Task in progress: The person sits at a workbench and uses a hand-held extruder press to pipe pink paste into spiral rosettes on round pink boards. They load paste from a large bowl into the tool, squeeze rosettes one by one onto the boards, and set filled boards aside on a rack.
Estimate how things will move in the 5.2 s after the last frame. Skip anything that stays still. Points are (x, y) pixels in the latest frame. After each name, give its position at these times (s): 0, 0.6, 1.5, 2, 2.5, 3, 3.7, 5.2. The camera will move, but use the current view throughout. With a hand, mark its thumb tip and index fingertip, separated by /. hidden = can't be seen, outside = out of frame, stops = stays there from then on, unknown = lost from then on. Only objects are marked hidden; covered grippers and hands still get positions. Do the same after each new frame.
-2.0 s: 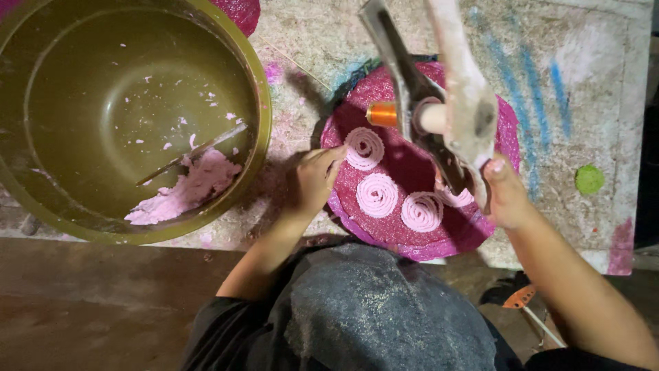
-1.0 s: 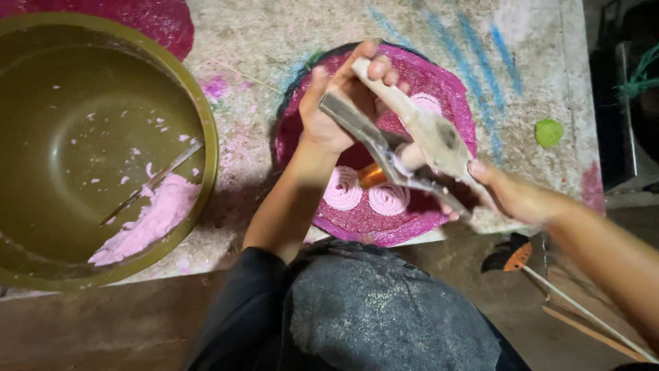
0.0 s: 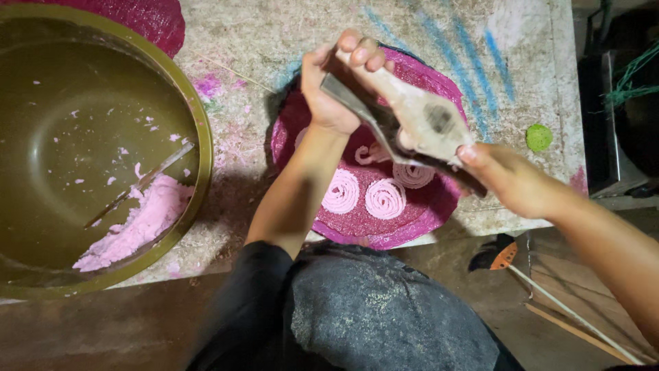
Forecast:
dark press handle with copper nozzle: (389, 136) (391, 124) (365, 143) (394, 116) (400, 92) (439, 121) (470, 146) (436, 132)
pale wooden press handle with white plunger: (432, 122) (432, 107) (403, 125) (434, 105) (435, 83) (478, 126) (507, 157) (470, 137)
left hand: (322, 46)/(345, 51) (320, 27)/(348, 32) (298, 46)/(323, 52) (336, 12)/(374, 18) (378, 107)/(385, 93) (334, 144)/(339, 136) (318, 159)/(326, 148) (302, 187)/(280, 165)
right hand: (464, 149)/(456, 179) (460, 139)/(456, 168) (434, 154)/(429, 192) (459, 136)/(449, 156) (457, 117)/(442, 135) (497, 170)/(450, 165) (511, 203)/(467, 175) (494, 178)/(441, 176)

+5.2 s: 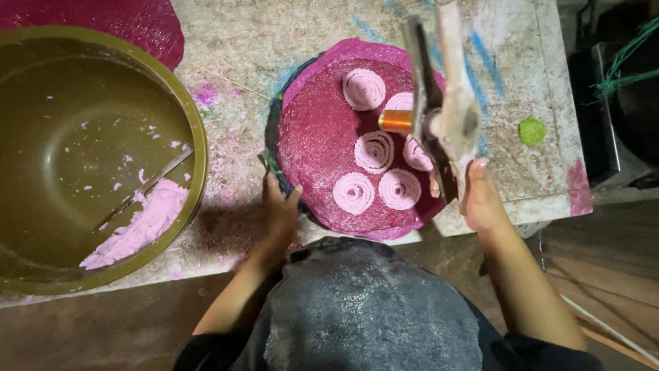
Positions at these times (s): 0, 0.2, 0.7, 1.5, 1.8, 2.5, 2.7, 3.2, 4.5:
dark press handle with copper nozzle: (426, 122) (367, 138) (317, 154) (321, 145) (336, 153) (333, 135) (310, 148) (336, 121) (293, 125)
pale wooden press handle with white plunger: (460, 124) (402, 128) (339, 137) (344, 123) (362, 130) (357, 115) (331, 127) (359, 100) (316, 108)
left hand: (300, 184)/(278, 164) (288, 140)/(259, 105) (226, 86)/(259, 102) (223, 67)/(254, 83) (249, 83)/(276, 94) (250, 61)/(275, 71) (219, 71)/(248, 85) (251, 35)/(277, 49) (210, 82)/(248, 74)
right hand: (486, 161)/(436, 166) (436, 156)/(414, 186) (370, 155)/(370, 156) (375, 141)/(378, 145) (389, 146)/(389, 151) (384, 130)/(390, 141) (366, 146)/(362, 148) (388, 120)/(393, 129) (344, 124)/(342, 129)

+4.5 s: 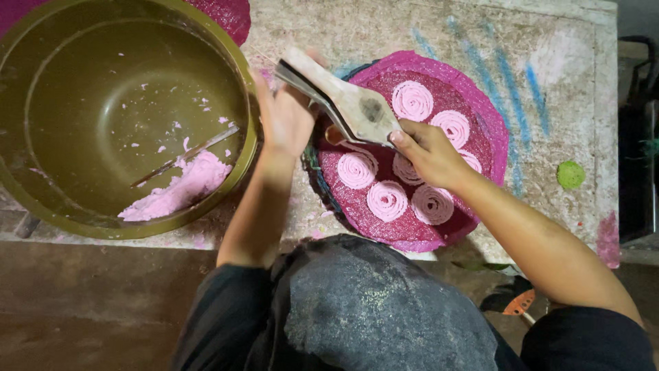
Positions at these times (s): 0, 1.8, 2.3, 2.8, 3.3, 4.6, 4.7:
dark press handle with copper nozzle: (342, 126) (446, 143) (384, 150) (361, 313) (160, 213) (83, 188) (84, 189)
pale wooden press handle with white plunger: (368, 113) (471, 141) (414, 141) (406, 323) (352, 281) (55, 114) (55, 114)
thin flat spatula stick: (185, 156) (185, 156) (185, 156) (185, 156) (185, 156) (207, 191) (199, 194)
left hand: (275, 71)/(311, 70) (212, 158)/(215, 164) (337, 172)/(326, 111) (377, 306)/(377, 286) (200, 242)/(206, 234) (114, 166)/(73, 146) (114, 165)/(71, 145)
right hand: (393, 134)/(387, 138) (486, 181)/(447, 180) (440, 184)/(433, 170) (448, 326)/(440, 286) (400, 249)/(403, 231) (219, 194)/(212, 192) (213, 198)/(203, 194)

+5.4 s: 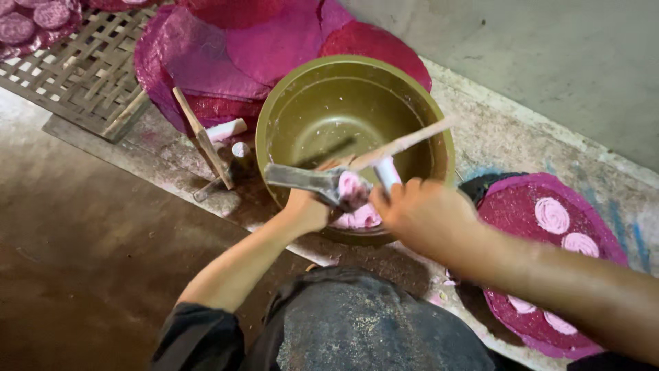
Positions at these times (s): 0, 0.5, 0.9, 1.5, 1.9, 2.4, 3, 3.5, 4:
dark press handle with copper nozzle: (340, 189) (334, 172) (305, 144) (285, 125) (313, 126) (331, 160) (375, 172) (482, 262) (542, 272)
pale wooden press handle with white plunger: (376, 158) (362, 134) (329, 95) (299, 66) (319, 64) (367, 121) (429, 111) (593, 329) (601, 308)
thin flat spatula stick: (369, 196) (369, 183) (345, 155) (356, 167) (350, 158) (359, 169) (347, 185) (338, 197) (338, 197)
left hand: (350, 211)/(354, 171) (341, 185)/(337, 151) (326, 150)/(326, 125) (311, 126)/(311, 114) (321, 124)/(308, 100) (340, 161)/(335, 116) (371, 197)/(372, 185) (476, 287)/(483, 264) (545, 303)/(553, 282)
right hand: (404, 211)/(398, 197) (419, 204)/(397, 178) (390, 199)/(368, 163) (390, 188)/(384, 198) (376, 192)/(371, 175) (387, 187)/(378, 170) (436, 187)/(438, 135) (578, 329)/(616, 301) outside/(554, 314)

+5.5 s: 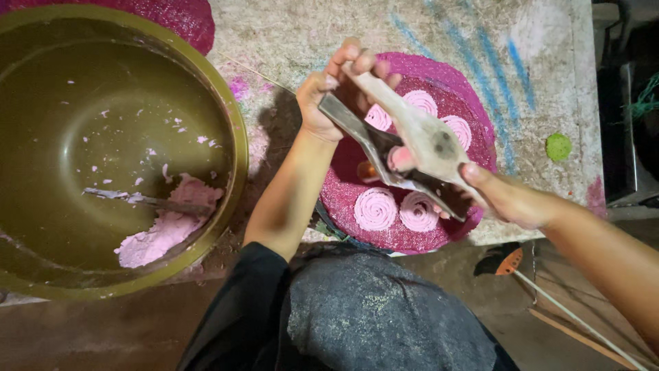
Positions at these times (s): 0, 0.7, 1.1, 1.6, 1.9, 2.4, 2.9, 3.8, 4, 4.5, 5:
dark press handle with copper nozzle: (389, 160) (368, 152) (364, 145) (359, 143) (392, 148) (377, 160) (346, 144) (416, 137) (418, 119) (449, 145) (491, 163)
pale wooden press handle with white plunger: (435, 144) (415, 137) (411, 131) (404, 127) (436, 131) (419, 142) (386, 127) (462, 139) (457, 120) (492, 162) (532, 186)
left hand: (329, 84)/(346, 65) (295, 45)/(319, 44) (287, 34)/(314, 31) (280, 28)/(307, 30) (314, 44)/(340, 43) (297, 52)/(323, 53) (267, 29)/(294, 33) (382, 156)/(400, 133) (380, 140)/(385, 122) (344, 141)/(354, 135) (327, 145)/(341, 134)
right hand: (468, 168)/(435, 175) (448, 160)/(423, 185) (448, 156)/(427, 189) (439, 155)/(414, 176) (466, 156)/(447, 189) (454, 166)/(438, 208) (418, 156)/(411, 191) (488, 168)/(452, 185) (477, 149)/(445, 163) (506, 196)/(451, 180) (539, 228)/(483, 195)

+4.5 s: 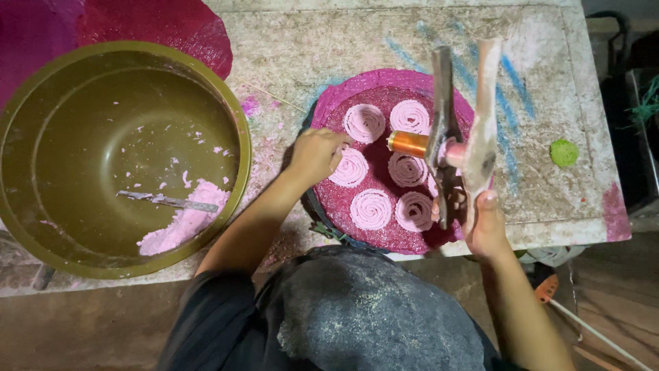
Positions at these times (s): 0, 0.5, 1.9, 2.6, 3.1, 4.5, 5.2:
dark press handle with copper nozzle: (441, 147) (483, 163) (530, 184) (530, 184) (530, 184) (392, 191) (375, 174)
pale wooden press handle with white plunger: (481, 160) (523, 182) (518, 192) (518, 192) (518, 192) (421, 168) (403, 161)
dark red round mesh mat with rosettes: (396, 168) (396, 168) (391, 162) (499, 76) (533, 60) stops
left hand: (342, 148)/(351, 142) (326, 151)/(338, 141) (328, 128)/(322, 128) (478, 10)/(478, 12) (477, 28)/(469, 10) (305, 109)/(342, 109) (287, 94)/(317, 109)
right hand: (494, 190)/(445, 181) (531, 221)/(478, 195) (475, 143)/(484, 142) (643, 20)/(641, 29) (640, 72)/(648, 59) (450, 184)/(440, 220) (432, 180)/(442, 206)

